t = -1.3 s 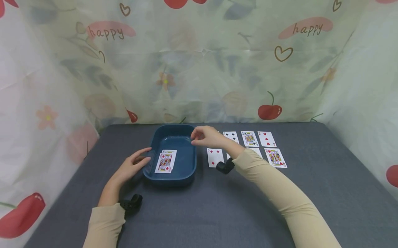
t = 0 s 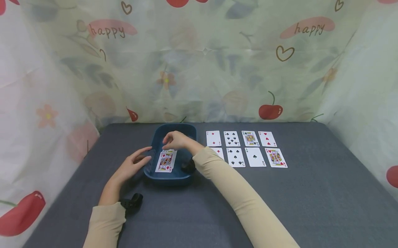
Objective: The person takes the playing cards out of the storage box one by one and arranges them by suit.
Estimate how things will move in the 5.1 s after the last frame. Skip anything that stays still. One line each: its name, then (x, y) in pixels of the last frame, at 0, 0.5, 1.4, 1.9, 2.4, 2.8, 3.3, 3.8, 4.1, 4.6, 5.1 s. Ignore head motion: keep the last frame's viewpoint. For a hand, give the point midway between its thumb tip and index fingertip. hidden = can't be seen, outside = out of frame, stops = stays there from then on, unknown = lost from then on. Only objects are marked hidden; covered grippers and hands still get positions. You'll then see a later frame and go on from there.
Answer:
queen of diamonds card: (165, 162) (165, 162) (164, 167) (161, 164) (166, 155) (180, 148) (200, 146) (215, 157) (217, 170) (219, 179) (219, 181)
right hand: (165, 146) (167, 153) (167, 157) (162, 150) (167, 144) (181, 137) (201, 135) (215, 145) (217, 156) (218, 166) (218, 168)

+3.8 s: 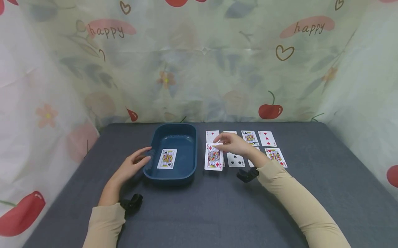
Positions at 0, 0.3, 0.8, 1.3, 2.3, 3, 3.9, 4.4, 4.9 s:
queen of diamonds card: (214, 157) (216, 170) (218, 180) stops
right hand: (214, 145) (216, 156) (217, 166) (217, 168) (207, 159) (174, 145) (166, 146) (168, 153) (169, 155)

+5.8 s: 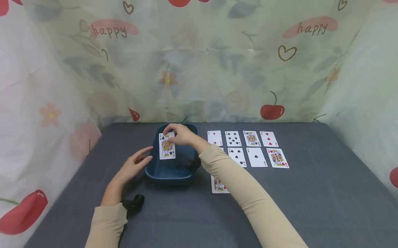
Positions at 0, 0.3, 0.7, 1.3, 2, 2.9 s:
jack of spades card: (167, 146) (176, 143) (190, 143) (211, 146) (240, 167) (243, 179)
right hand: (167, 137) (176, 135) (190, 135) (210, 138) (236, 158) (240, 169)

